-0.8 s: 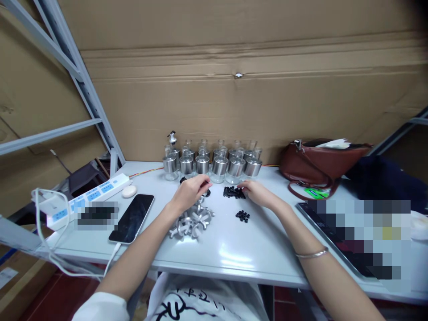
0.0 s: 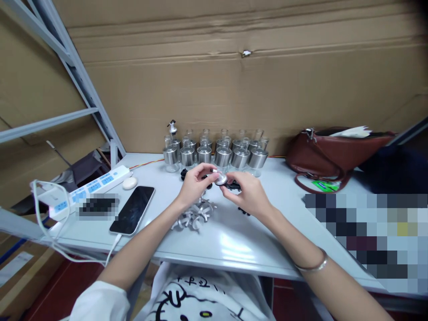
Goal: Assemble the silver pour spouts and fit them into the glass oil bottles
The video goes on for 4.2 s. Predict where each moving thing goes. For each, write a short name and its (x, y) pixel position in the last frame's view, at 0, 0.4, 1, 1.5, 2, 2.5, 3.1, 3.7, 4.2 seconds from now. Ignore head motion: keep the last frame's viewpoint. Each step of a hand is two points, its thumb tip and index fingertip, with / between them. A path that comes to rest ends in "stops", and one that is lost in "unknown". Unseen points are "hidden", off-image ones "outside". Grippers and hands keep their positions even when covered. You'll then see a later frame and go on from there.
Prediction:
silver pour spout: (221, 179) (224, 179) (222, 175) (222, 179) (226, 179) (232, 183) (218, 179) (217, 165) (218, 165)
black round spout stopper: hidden (230, 180) (229, 178) (223, 180) (217, 182) (224, 184) (210, 179) (209, 168) (209, 169)
left hand: (220, 174)/(216, 173) (219, 177)/(212, 181) (212, 171)/(208, 183) (224, 186)/(222, 178) (225, 188)/(225, 174) (228, 193)/(228, 177) (214, 168)/(215, 177) (210, 171)/(213, 163) (210, 173)/(214, 164)
right hand: (223, 186)/(223, 182) (231, 179)/(229, 180) (228, 182)/(226, 180) (224, 188)/(225, 184) (237, 176)/(233, 182) (237, 174)/(243, 187) (237, 176)/(237, 186) (242, 195)/(244, 194) (251, 199)/(243, 202)

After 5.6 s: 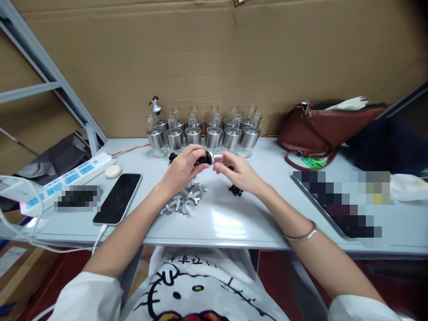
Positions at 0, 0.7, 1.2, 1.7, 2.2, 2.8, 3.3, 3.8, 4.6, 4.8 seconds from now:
silver pour spout: (215, 158) (212, 164) (242, 137) (224, 146) (193, 174) hidden hidden hidden hidden hidden
black round spout stopper: (205, 159) (206, 162) (175, 140) (187, 152) hidden hidden hidden hidden hidden hidden
glass oil bottle with steel sleeve: (161, 126) (161, 126) (161, 126) (161, 126) (161, 126) (161, 126) (161, 126) (161, 130) (155, 83) (191, 109)
silver pour spout with black stopper: (156, 106) (156, 106) (156, 106) (156, 106) (156, 106) (156, 106) (156, 106) (155, 106) outside (130, 4)
black spout flip lever: (154, 99) (154, 99) (154, 99) (154, 99) (154, 99) (154, 99) (154, 99) (153, 99) outside hidden
left hand: (208, 165)/(207, 158) (207, 166)/(207, 158) (174, 143)/(173, 137) (186, 153)/(188, 150) (188, 155)/(193, 151) (185, 154)/(189, 163) (187, 154)/(187, 160) (158, 108)/(151, 103) outside outside/(144, 13)
right hand: (213, 165)/(216, 166) (211, 165)/(212, 174) (246, 142)/(240, 144) (231, 153)/(233, 154) (207, 177)/(198, 175) (195, 211)/(190, 165) (191, 205)/(186, 173) (220, 157)/(219, 140) (241, 145)/(246, 130) (225, 163)/(235, 135)

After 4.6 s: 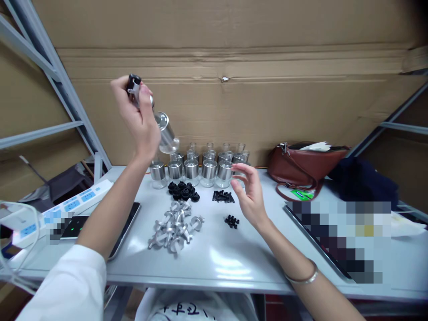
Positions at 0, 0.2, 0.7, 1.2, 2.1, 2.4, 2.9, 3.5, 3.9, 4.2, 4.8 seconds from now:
glass oil bottle with steel sleeve: (165, 133) (191, 157) (217, 226) (219, 235) (212, 221) (216, 231) (204, 204) (154, 175) hidden hidden hidden
silver pour spout with black stopper: (137, 92) (160, 110) (221, 183) (211, 184) (209, 175) (205, 179) (182, 158) (141, 144) (151, 149) (153, 149) (156, 149)
black spout flip lever: (133, 82) (156, 98) (219, 173) (208, 168) (205, 166) (195, 159) (174, 144) (137, 141) (149, 146) (150, 146) (155, 143)
left hand: (139, 85)/(141, 90) (166, 105)/(166, 112) (246, 218)/(236, 193) (225, 172)/(213, 188) (228, 162)/(218, 182) (222, 163)/(209, 179) (189, 134)/(186, 157) (148, 135)/(149, 146) (156, 142)/(157, 151) (161, 146)/(152, 147) (163, 150)/(160, 149)
right hand: (232, 180)/(235, 168) (219, 196)/(227, 172) (216, 259)/(200, 234) (233, 227)/(200, 236) (203, 219)/(205, 223) (218, 228)/(203, 230) (228, 203)/(199, 211) (229, 189)/(208, 191) (235, 187)/(208, 192) (235, 187)/(208, 191) (227, 189)/(207, 193)

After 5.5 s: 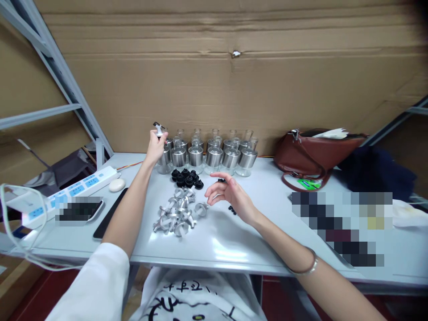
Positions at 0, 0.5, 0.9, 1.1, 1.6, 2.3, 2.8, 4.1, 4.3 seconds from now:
silver pour spout with black stopper: (160, 132) (160, 133) (160, 133) (160, 133) (152, 126) (212, 191) stops
black spout flip lever: (158, 126) (158, 126) (159, 126) (161, 126) (151, 119) (227, 190) (222, 187) (234, 172) (234, 170)
left hand: (167, 130)/(160, 134) (167, 130)/(161, 133) (168, 133)/(163, 136) (168, 134)/(163, 135) (159, 123)/(156, 128) (217, 198)/(203, 198) (223, 195)/(203, 201) (222, 202)/(213, 192) (220, 199)/(212, 190)
right hand: (229, 176)/(211, 178) (233, 175)/(213, 175) (233, 175)/(212, 176) (231, 176)/(211, 177) (233, 175)/(211, 177) (217, 196)/(216, 189) (218, 199)/(216, 180) (237, 169)/(237, 172) (238, 170)/(233, 170)

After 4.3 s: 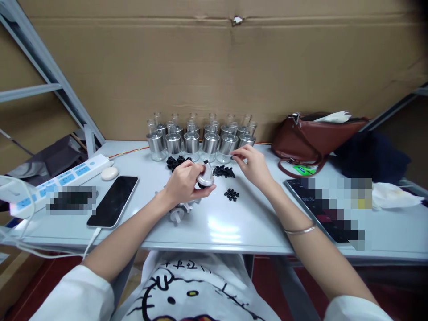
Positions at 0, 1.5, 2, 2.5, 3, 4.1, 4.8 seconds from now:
silver pour spout with black stopper: (206, 177) (209, 178) (209, 176) (208, 175) (210, 177) (219, 179) (212, 171)
black spout flip lever: (231, 157) (233, 172) hidden hidden hidden hidden hidden
left hand: (215, 185)/(207, 176) (212, 185)/(206, 181) (209, 183)/(205, 182) (212, 177)/(211, 179) (218, 181)/(213, 173) (222, 197)/(218, 178) (210, 158)/(204, 167)
right hand: (234, 156)/(229, 157) (241, 174)/(233, 175) (222, 166)/(214, 162) (220, 175)/(214, 176) (224, 174)/(218, 179) (228, 165)/(228, 176) (225, 169)/(228, 181)

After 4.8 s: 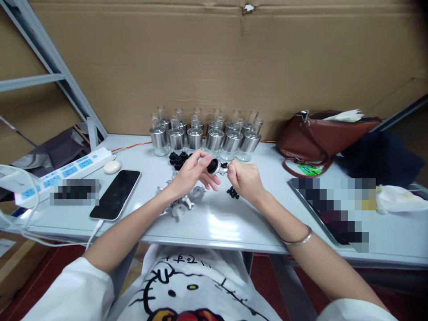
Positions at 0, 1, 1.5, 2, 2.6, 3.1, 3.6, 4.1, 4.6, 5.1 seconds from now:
silver pour spout with black stopper: (215, 167) (219, 168) (221, 170) (214, 165) (203, 156) stops
small black spout cap: hidden hidden hidden (230, 168) (224, 168) (235, 185) hidden hidden hidden hidden
left hand: (215, 153)/(208, 163) (216, 176)/(217, 165) (221, 175)/(221, 169) (215, 157)/(215, 173) (200, 148)/(205, 157) stops
right hand: (229, 166)/(231, 178) (234, 158)/(236, 175) (237, 160)/(233, 171) (235, 163)/(229, 169) (226, 167)/(225, 167) (236, 187)/(234, 186) (245, 195)/(235, 186) (243, 195)/(232, 187) (237, 198)/(228, 190) (235, 201)/(224, 195)

